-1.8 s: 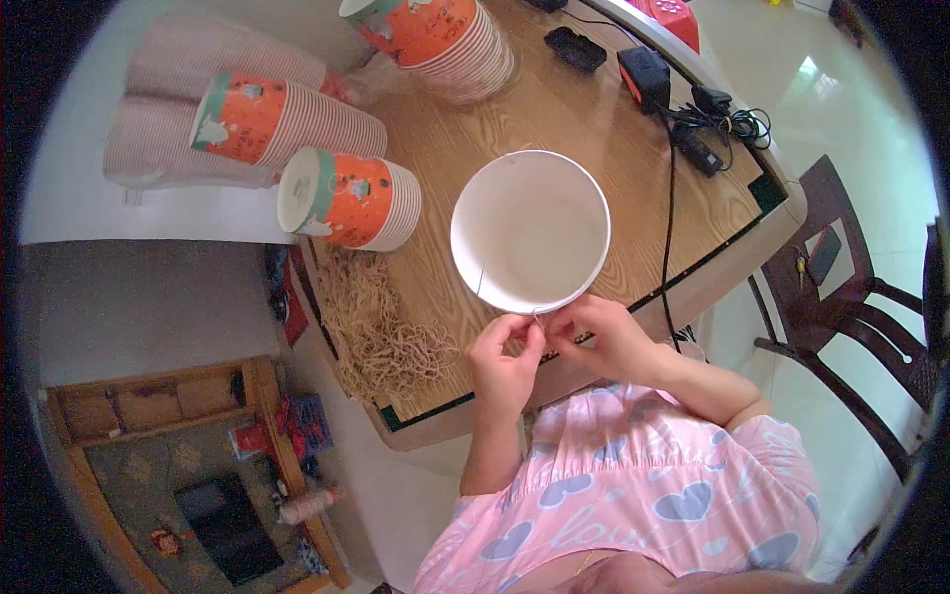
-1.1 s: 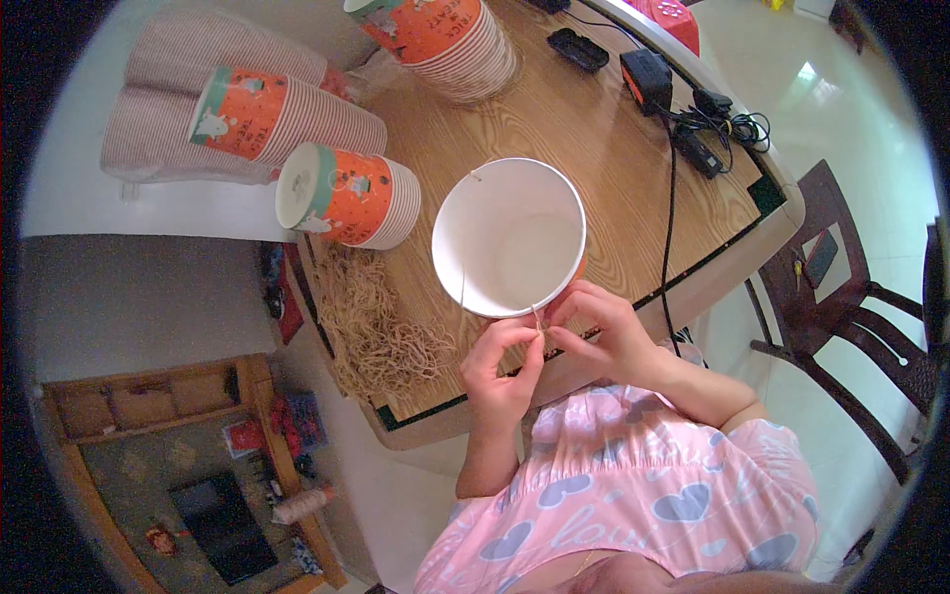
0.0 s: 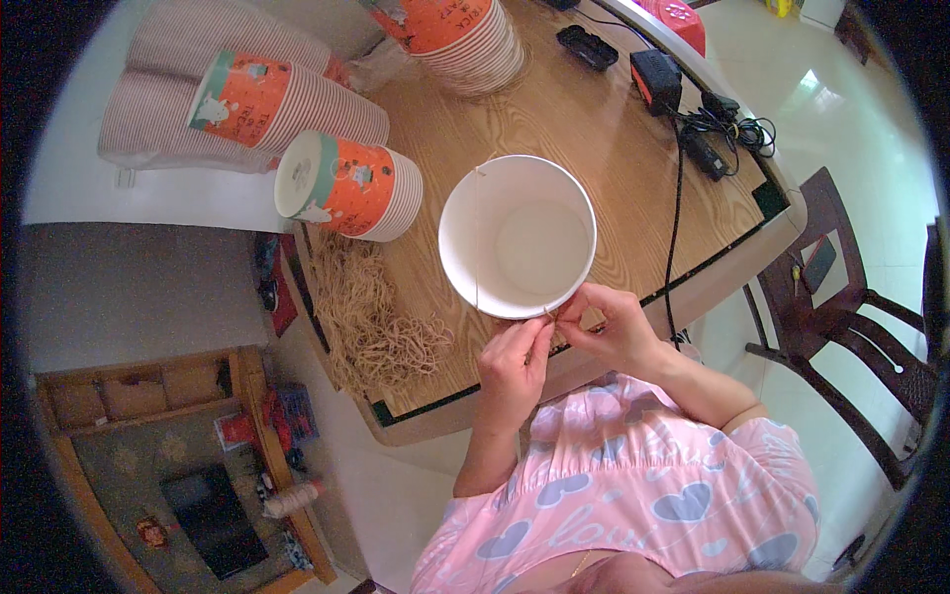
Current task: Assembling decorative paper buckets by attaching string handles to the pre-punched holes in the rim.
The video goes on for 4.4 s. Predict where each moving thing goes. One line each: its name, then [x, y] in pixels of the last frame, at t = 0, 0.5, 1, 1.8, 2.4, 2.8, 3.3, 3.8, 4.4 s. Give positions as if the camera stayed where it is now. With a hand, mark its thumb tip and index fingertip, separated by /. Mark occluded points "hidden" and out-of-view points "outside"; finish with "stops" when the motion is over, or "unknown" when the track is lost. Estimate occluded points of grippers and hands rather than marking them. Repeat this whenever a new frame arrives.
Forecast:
right hand: [564, 329]/[569, 321] [562, 328]/[562, 323] [564, 331]/[567, 326] [564, 328]/[568, 314] [568, 314]/[571, 302] [566, 316]/[569, 303] [566, 319]/[572, 306] [570, 326]/[575, 312] [580, 311]/[577, 302]

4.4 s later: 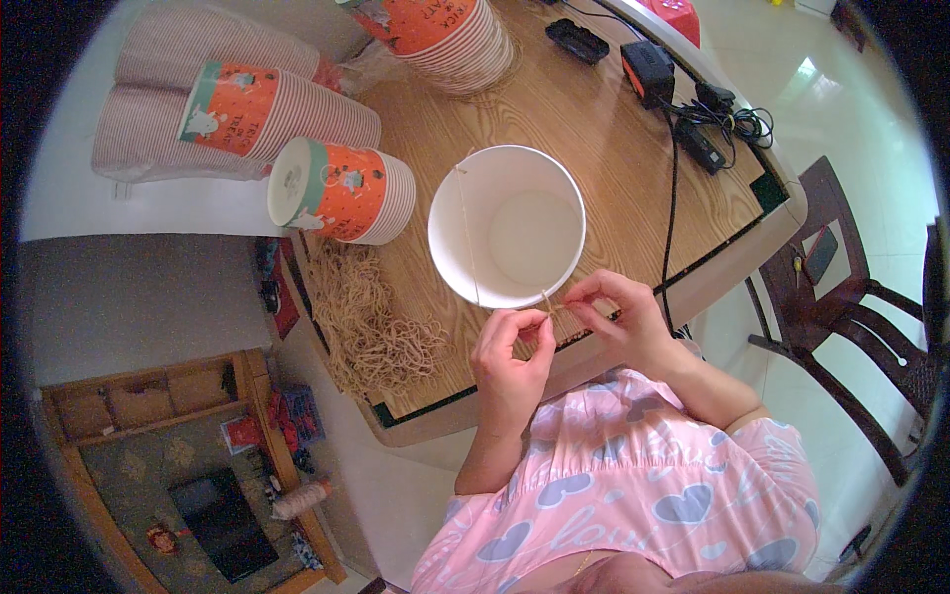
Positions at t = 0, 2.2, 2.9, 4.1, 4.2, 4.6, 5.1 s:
right hand: [574, 310]/[572, 301] [574, 324]/[574, 309] [571, 330]/[566, 314] [562, 313]/[566, 309] stops

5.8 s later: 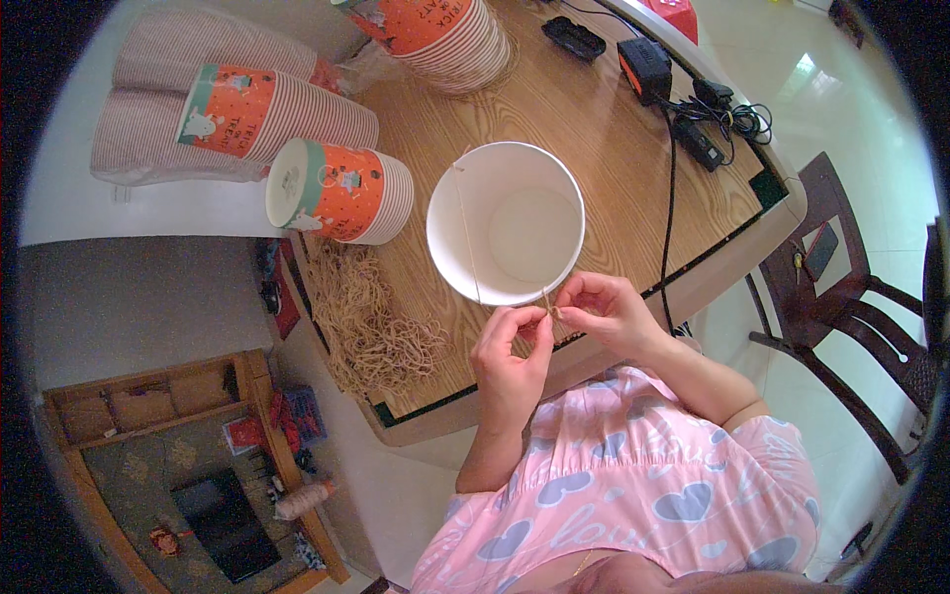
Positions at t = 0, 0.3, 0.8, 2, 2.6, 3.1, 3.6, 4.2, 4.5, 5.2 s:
orange paper bucket with white interior: [506, 224] [506, 224] [505, 222] [505, 221] [505, 221] [505, 216] [504, 220] [527, 214] stops
left hand: [545, 320]/[540, 317] [544, 321]/[539, 315] [539, 314]/[535, 309] [545, 313]/[539, 306] [546, 316]/[540, 305] [544, 311]/[536, 297] [545, 308]/[541, 299] [549, 313]/[547, 309] stops
right hand: [561, 317]/[561, 310] [560, 315]/[561, 310] [561, 313]/[566, 303] [566, 303]/[571, 291] [562, 310]/[569, 298] [560, 305]/[566, 293] [570, 307]/[574, 300] [570, 312]/[574, 302] [569, 319]/[568, 307] [570, 313]/[564, 299]

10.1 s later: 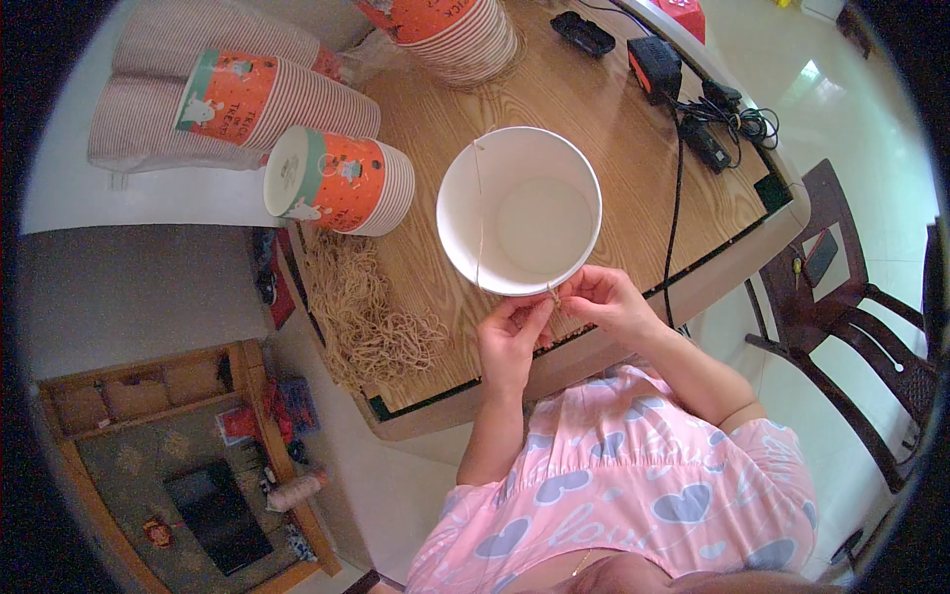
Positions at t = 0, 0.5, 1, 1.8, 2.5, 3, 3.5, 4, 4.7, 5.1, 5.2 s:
right hand: [565, 302]/[562, 300] [570, 297]/[562, 293] [564, 304]/[563, 299] [564, 301]/[562, 305] [570, 298]/[566, 307] [568, 297]/[566, 307] [570, 321]/[572, 306] [565, 319]/[569, 304] [569, 304]/[570, 297] stops

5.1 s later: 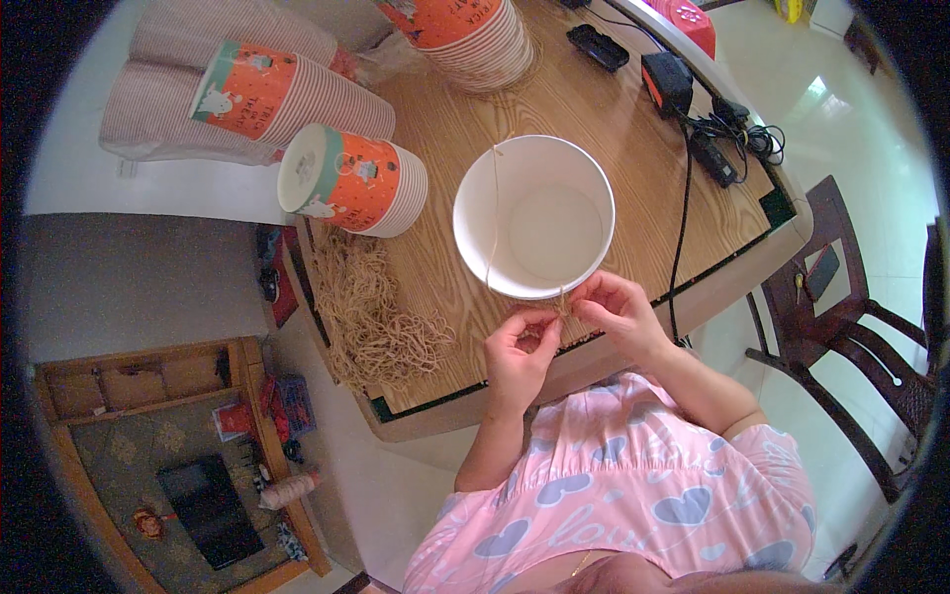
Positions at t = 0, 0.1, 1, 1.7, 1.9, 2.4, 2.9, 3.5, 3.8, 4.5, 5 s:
orange paper bucket with white interior: [534, 217] [534, 218] [548, 216] [559, 210] [558, 213] [541, 225] [559, 201] [531, 206] [530, 206] [554, 196] [552, 191]
piece of tan twine: [487, 273] [487, 275] [505, 266] [550, 272] [550, 276] [552, 283] [554, 262] [557, 245] [550, 245] [555, 228] [551, 209]
left hand: [555, 323]/[552, 317] [554, 322]/[551, 317] [551, 311]/[552, 307] [577, 314]/[572, 309] [566, 313]/[563, 311] [578, 311]/[572, 300] [565, 314]/[558, 298] [567, 289]/[571, 277] [553, 288]/[562, 283] [561, 273]/[562, 273] [555, 275]/[555, 276]
right hand: [578, 307]/[575, 301] [578, 310]/[575, 302] [578, 314]/[577, 311] [591, 307]/[587, 300] [597, 299]/[597, 293] [586, 309]/[583, 304] [592, 300]/[592, 297] [585, 300]/[587, 294] [586, 302]/[589, 294] [586, 291]/[582, 280] [585, 290]/[580, 276]

